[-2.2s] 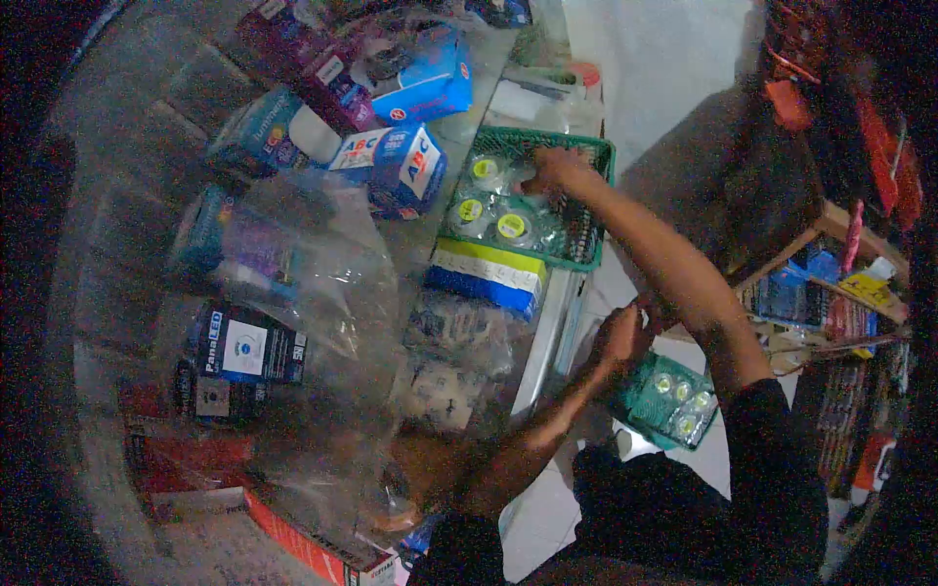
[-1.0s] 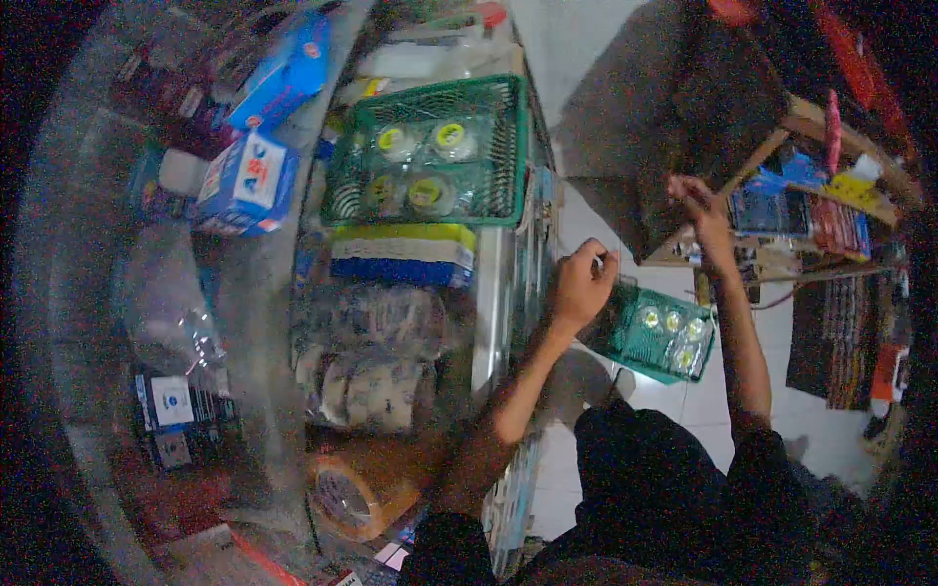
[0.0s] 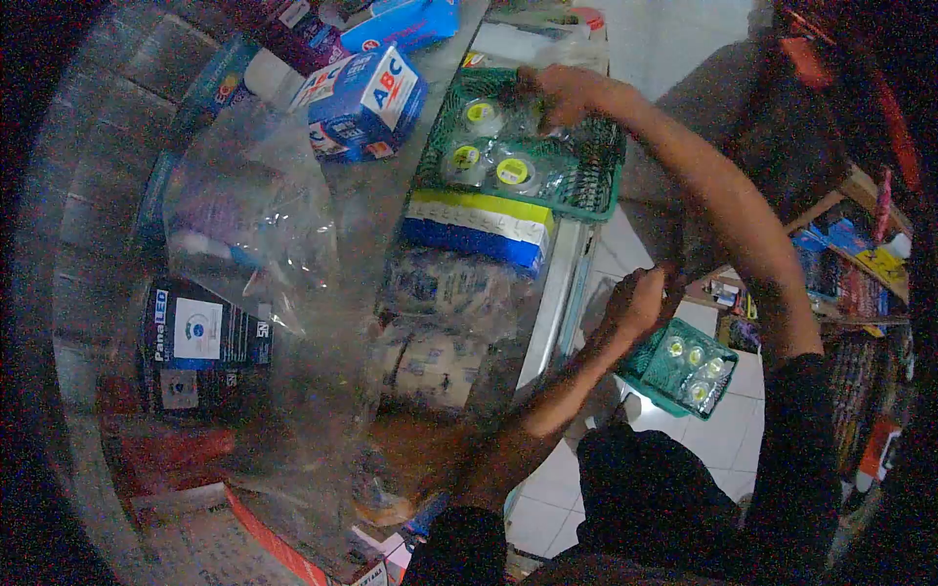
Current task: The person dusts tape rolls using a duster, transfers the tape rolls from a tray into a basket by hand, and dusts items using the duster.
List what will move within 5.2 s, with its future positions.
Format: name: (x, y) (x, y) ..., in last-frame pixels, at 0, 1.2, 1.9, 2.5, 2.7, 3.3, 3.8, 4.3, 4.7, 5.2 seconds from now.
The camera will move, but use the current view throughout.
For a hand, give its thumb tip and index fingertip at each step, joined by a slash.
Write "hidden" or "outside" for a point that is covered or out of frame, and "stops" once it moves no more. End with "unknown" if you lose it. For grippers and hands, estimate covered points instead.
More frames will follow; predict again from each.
wrapped clear tape roll with yellow label: (699, 393) (699, 393) (699, 393) (699, 393) (699, 393) (697, 383) (696, 386) (694, 396) (686, 404) (665, 415)
left hand: (674, 285)/(665, 278) (680, 285)/(668, 285) (689, 304)/(674, 305) (687, 302)/(674, 303) (684, 305)/(668, 301) (686, 313)/(669, 312) (678, 351)/(647, 333) (693, 378)/(670, 371) (671, 388)/(674, 370) (638, 390)/(652, 371)
right hand: (551, 130)/(519, 87) (719, 179)/(719, 150) (673, 369)/(687, 368) (670, 373)/(690, 362) (677, 383)/(683, 366) (677, 392)/(698, 369) (679, 388)/(699, 379) (671, 412)/(710, 377) (708, 417)/(714, 381) (679, 434)/(661, 439)

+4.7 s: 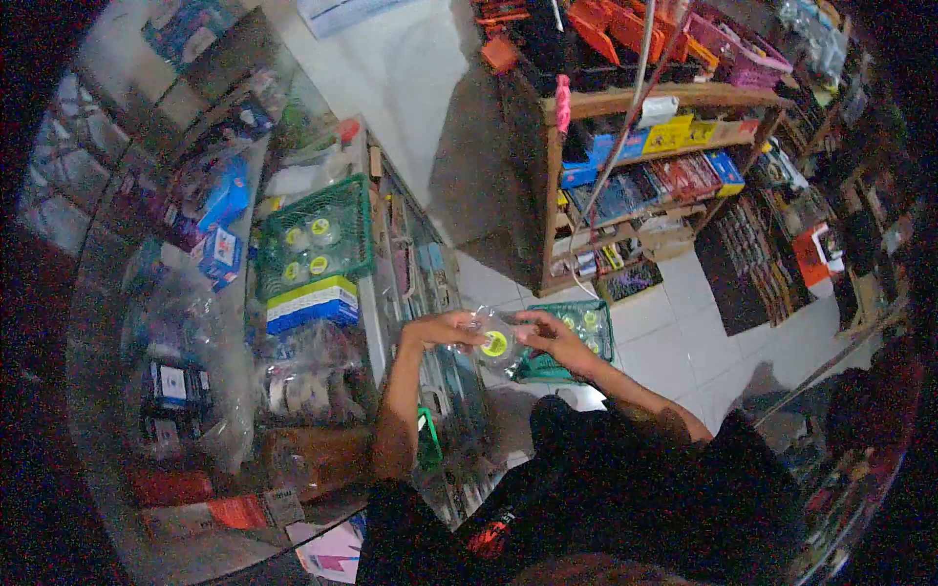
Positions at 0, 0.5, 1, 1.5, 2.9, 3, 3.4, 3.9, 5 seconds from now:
wrapped clear tape roll with yellow label: (494, 344) (490, 362) (496, 353) (495, 348) (481, 332) (481, 333) (481, 324) (449, 274) (440, 264)
dark feather duster with pink handle: (548, 44) (548, 44) (548, 44) (548, 44) (546, 48) (544, 42) (515, 95) (509, 246) (478, 319)
left hand: (481, 342)/(488, 331) (470, 360)/(482, 344) (483, 350)/(488, 344) (480, 349)/(494, 338) (485, 328)/(492, 321) (485, 329)/(492, 323) (480, 317)/(491, 306) (446, 272)/(457, 265) (401, 264)/(424, 256)
right hand: (518, 343)/(518, 319) (512, 369)/(508, 382) (516, 364)/(519, 378) (519, 363)/(527, 369) (567, 94)/(553, 101) (555, 91)/(549, 100) (524, 238)/(526, 218) (589, 349)/(582, 346) (555, 386)/(562, 392)

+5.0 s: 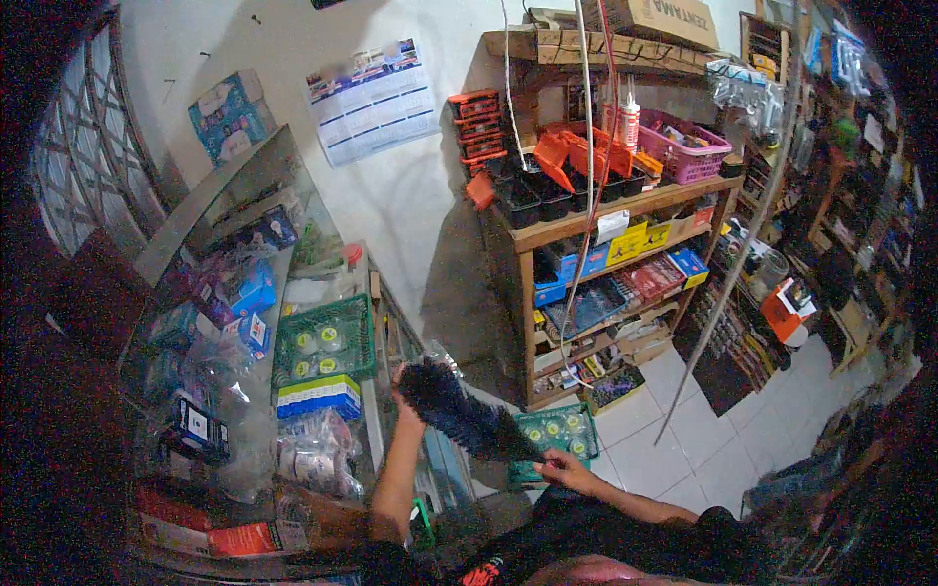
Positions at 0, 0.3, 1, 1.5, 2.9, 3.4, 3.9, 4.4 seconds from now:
wrapped clear tape roll with yellow label: (434, 366) (435, 364) hidden hidden (411, 378) (426, 370) (440, 373) (436, 371)
dark feather duster with pink handle: (466, 415) (464, 413) (463, 392) (471, 403) (468, 383) (489, 377) stops
left hand: (400, 368)/(421, 361) (398, 367)/(424, 359) (396, 366)/(421, 351) (388, 368)/(416, 354) (389, 362)/(416, 354) (403, 368)/(424, 359) (431, 372)/(423, 362) (444, 380)/(439, 363)
right hand: (536, 465)/(544, 472) (536, 465)/(547, 473) (535, 450)/(546, 457) (543, 455)/(551, 460) (536, 442)/(543, 449) (546, 451)/(550, 457) stops

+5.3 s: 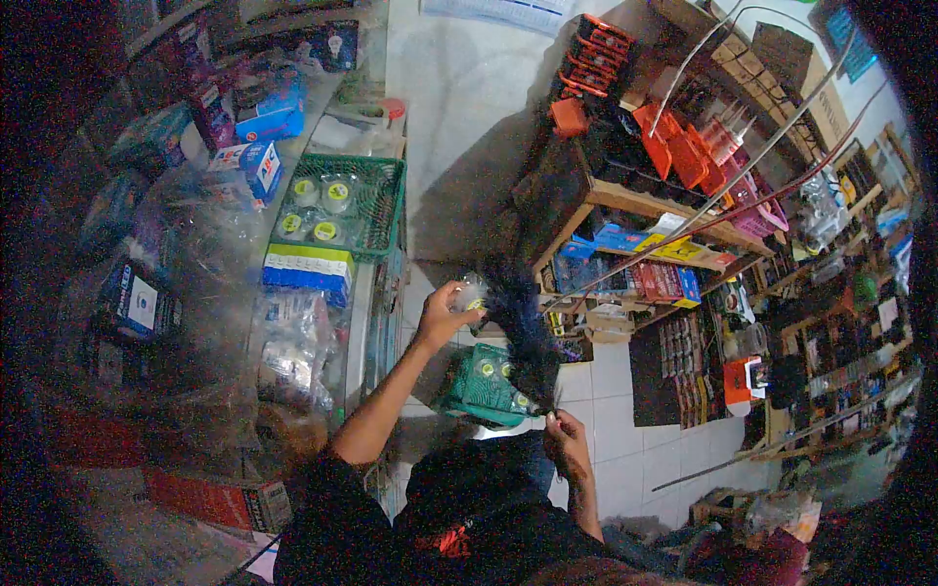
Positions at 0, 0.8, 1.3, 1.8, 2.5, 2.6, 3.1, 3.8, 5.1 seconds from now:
wrapped clear tape roll with yellow label: (472, 300) (498, 363) (492, 364) (489, 356) (506, 340) (495, 324) (476, 308) (450, 287) (451, 278)
dark feather duster with pink handle: (520, 325) (529, 257) (532, 254) (549, 253) (600, 266) (591, 252) (464, 331) (484, 364) (475, 349)
left hand: (478, 312)/(471, 289) (497, 375)/(512, 350) (507, 351)/(510, 349) (504, 341)/(509, 342) (506, 345)/(514, 326) (496, 328)/(502, 315) (451, 283)/(481, 287) (419, 268)/(466, 269) (429, 268)/(471, 269)
right hand: (549, 416)/(551, 430) (536, 377)/(550, 364) (515, 362)/(533, 358) (517, 360)/(533, 362) (541, 346)/(546, 354) (552, 344)/(546, 352) (514, 415)/(513, 402) (537, 433)/(538, 419) (526, 426)/(525, 424)

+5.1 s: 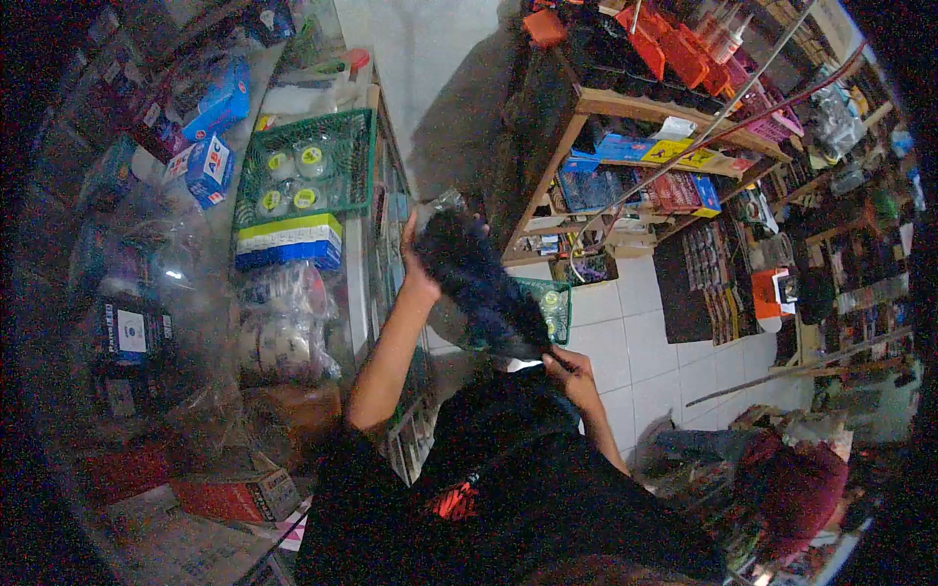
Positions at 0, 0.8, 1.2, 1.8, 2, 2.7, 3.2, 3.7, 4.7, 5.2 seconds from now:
wrapped clear tape roll with yellow label: (438, 217) (439, 232) (437, 232) (435, 233) (463, 229) stops
dark feather duster with pink handle: (482, 286) (510, 269) (484, 284) (504, 270) (478, 290) (458, 360) (464, 318) (465, 318) (479, 287) (494, 269)
left hand: (413, 211)/(458, 203) (427, 214)/(463, 206) (426, 215)/(477, 212) (412, 213)/(462, 210) (412, 212)/(465, 210) (408, 211)/(462, 205) (411, 212)/(464, 206) (414, 212)/(466, 209) (417, 219)/(454, 206) (416, 219)/(451, 207)
right hand: (547, 361)/(546, 359) (549, 356)/(549, 360) (550, 355)/(548, 362) (554, 350)/(556, 358) (551, 355)/(556, 368) (557, 365)/(569, 377) (547, 358)/(543, 359) (546, 361)/(547, 358) (551, 353)/(550, 344) (558, 346)/(557, 352)

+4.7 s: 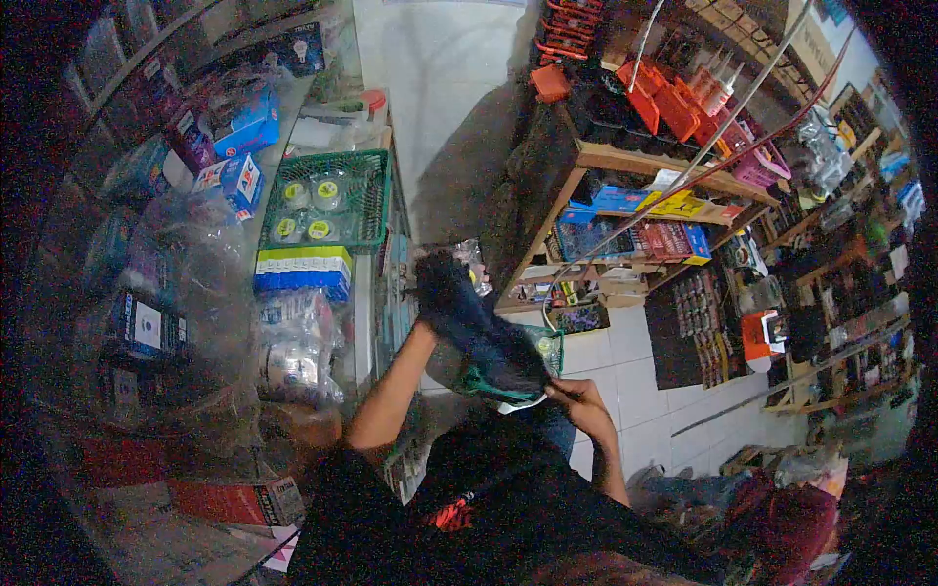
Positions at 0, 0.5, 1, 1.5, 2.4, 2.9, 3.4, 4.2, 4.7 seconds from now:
wrapped clear tape roll with yellow label: (467, 271) (463, 276) (459, 281) (453, 283) hidden hidden hidden (444, 258) (440, 258)
dark feather duster with pink handle: (479, 327) (494, 310) (518, 305) (511, 304) (497, 313) (484, 319) (501, 313) (492, 322) (483, 324)
left hand: (424, 259)/(460, 249) (424, 259)/(457, 251) (419, 256)/(457, 251) (420, 253)/(462, 249) (430, 256)/(465, 254) (450, 267)/(472, 258) (437, 261)/(473, 257) (426, 251)/(461, 247) (431, 263)/(454, 254)
right hand: (545, 390)/(545, 382) (552, 384)/(551, 390) (559, 381)/(555, 390) (554, 386)/(552, 395) (555, 383)/(554, 396) (551, 389)/(553, 401) (552, 390)/(549, 398) (556, 394)/(557, 405) (552, 388)/(557, 401)

